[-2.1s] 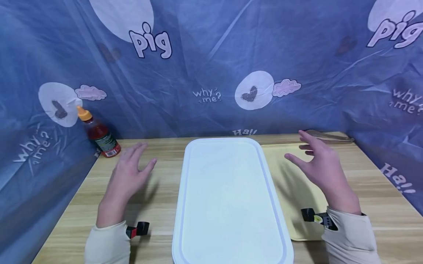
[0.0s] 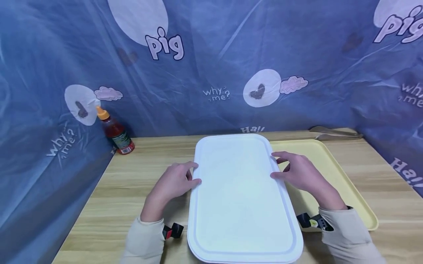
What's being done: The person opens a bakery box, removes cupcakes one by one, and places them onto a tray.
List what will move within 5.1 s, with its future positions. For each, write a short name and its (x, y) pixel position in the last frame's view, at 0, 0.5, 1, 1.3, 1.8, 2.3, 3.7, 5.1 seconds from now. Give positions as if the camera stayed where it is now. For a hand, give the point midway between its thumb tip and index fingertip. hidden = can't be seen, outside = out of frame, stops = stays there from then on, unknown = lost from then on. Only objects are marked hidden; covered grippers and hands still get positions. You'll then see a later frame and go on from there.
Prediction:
white box lid: (239, 191) (236, 191) (219, 188) (201, 186) (170, 186) (147, 185) (142, 190) (145, 194)
left hand: (203, 175) (199, 174) (181, 170) (165, 169) (138, 171) (117, 171) (123, 182) (168, 169)
right hand: (277, 165) (275, 164) (259, 159) (242, 158) (210, 155) (186, 157) (167, 174) (188, 151)

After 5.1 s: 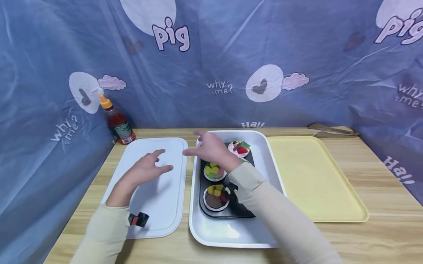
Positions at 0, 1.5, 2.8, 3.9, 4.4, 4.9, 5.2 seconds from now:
left hand: (170, 160) (201, 161) stops
right hand: (191, 143) (215, 146) stops

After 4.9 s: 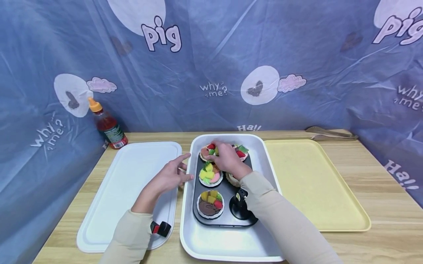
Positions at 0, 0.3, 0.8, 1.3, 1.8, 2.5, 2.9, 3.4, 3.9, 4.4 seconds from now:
cupcake with brown wafer and red, green and yellow fruit: (210, 153) (209, 152) (210, 152) (209, 152) (211, 149) (214, 147) (220, 148) (230, 151) (234, 149) (249, 143)
right hand: (212, 151) (211, 151) (211, 151) (211, 150) (212, 145) (214, 144) (221, 144) (231, 148) (236, 146) (251, 140)

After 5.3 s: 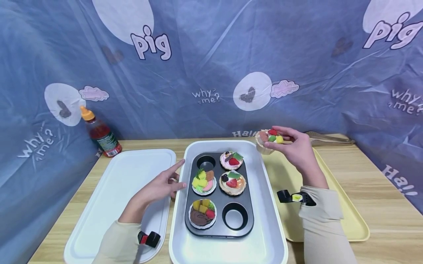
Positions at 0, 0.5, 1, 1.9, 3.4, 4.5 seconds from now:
cupcake with brown wafer and red, green and yellow fruit: (269, 140) (276, 142) (276, 147) (271, 151) hidden (268, 153)
right hand: (275, 136) (281, 137) (279, 143) (273, 148) (254, 137) (231, 142)

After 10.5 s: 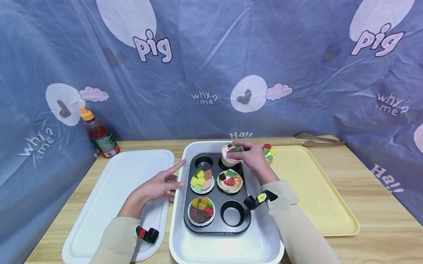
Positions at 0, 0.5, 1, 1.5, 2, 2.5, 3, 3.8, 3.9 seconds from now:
pink frosted cupcake with strawberry and leaf: (232, 154) (234, 154) (234, 154) (236, 152) (239, 148) (260, 143) (279, 140) (296, 146) (297, 146)
right hand: (234, 149) (236, 149) (237, 149) (240, 146) (245, 142) (266, 136) (283, 133) (302, 140) (303, 141)

